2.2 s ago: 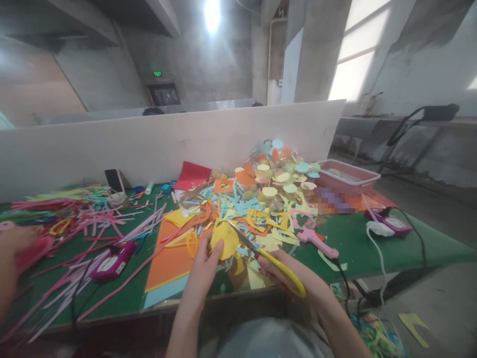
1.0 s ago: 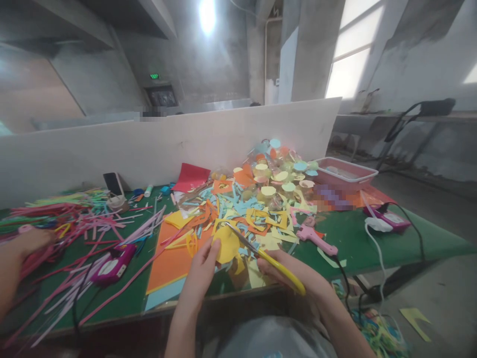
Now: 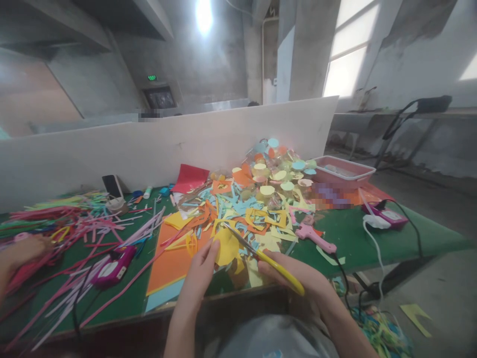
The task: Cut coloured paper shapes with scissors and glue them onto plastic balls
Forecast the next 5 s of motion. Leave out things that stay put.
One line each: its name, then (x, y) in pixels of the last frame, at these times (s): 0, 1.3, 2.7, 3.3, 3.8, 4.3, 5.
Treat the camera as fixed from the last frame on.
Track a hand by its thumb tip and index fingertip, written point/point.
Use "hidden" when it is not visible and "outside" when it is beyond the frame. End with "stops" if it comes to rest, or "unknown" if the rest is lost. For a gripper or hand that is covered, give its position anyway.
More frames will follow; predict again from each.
right hand: (254, 266)/(265, 274) (256, 265)/(271, 275) (256, 257)/(269, 268) (256, 276)/(264, 276) (254, 275)/(264, 276) (254, 265)/(274, 270) (256, 256)/(270, 267)

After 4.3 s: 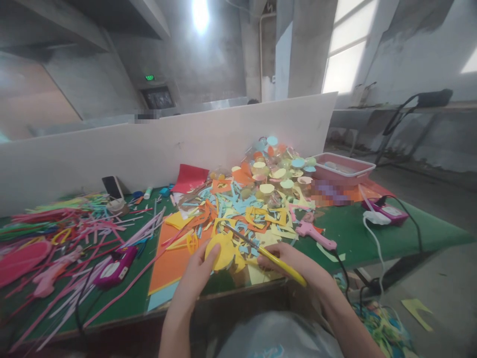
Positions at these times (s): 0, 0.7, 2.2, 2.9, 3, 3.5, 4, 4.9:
yellow-handled scissors: (267, 255) (267, 251) (268, 254) (258, 256) (257, 256) (262, 258) (255, 254) (255, 221)
clear plastic ball piece with yellow paper: (221, 252) (224, 250) (222, 237) (218, 239) (217, 238) (217, 238) (220, 238) (224, 238)
left hand: (222, 242)/(222, 240) (225, 242)/(219, 233) (224, 236)/(216, 229) (220, 236)/(212, 230) (219, 236)/(211, 230) (218, 235)/(212, 228) (225, 236)/(217, 229) (226, 237)/(221, 233)
right hand: (254, 263)/(274, 267) (255, 254)/(270, 265) (256, 265)/(262, 264) (248, 262)/(260, 264) (247, 262)/(262, 266) (249, 267)/(258, 257) (248, 266)/(258, 257) (255, 230)/(261, 234)

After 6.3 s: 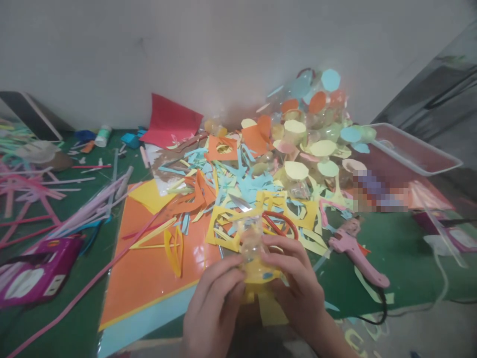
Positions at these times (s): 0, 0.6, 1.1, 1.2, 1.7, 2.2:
clear plastic ball piece with yellow paper: (256, 254) (262, 257) (262, 257) (263, 257) (267, 262) (268, 264)
left hand: (232, 280)/(244, 277) (235, 287)/(247, 284) (240, 290)/(249, 289) (239, 289)/(248, 287) (244, 294)/(254, 295) (245, 298)/(255, 301)
right hand: (273, 272)/(261, 260) (280, 275)/(270, 267) (278, 276)/(273, 269) (279, 278)/(275, 271) (282, 280)/(278, 277) (283, 278)/(281, 281)

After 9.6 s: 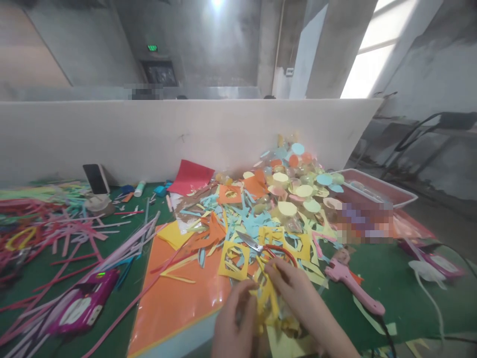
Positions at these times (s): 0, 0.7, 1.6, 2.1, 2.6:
left hand: (251, 293)/(253, 287) (214, 323)/(211, 313) (214, 320)/(213, 308) (213, 312)/(216, 318) (218, 319)/(213, 328)
right hand: (266, 263)/(270, 281) (297, 257)/(292, 251) (320, 270)/(312, 265) (332, 273)/(322, 270) (334, 288)/(321, 276)

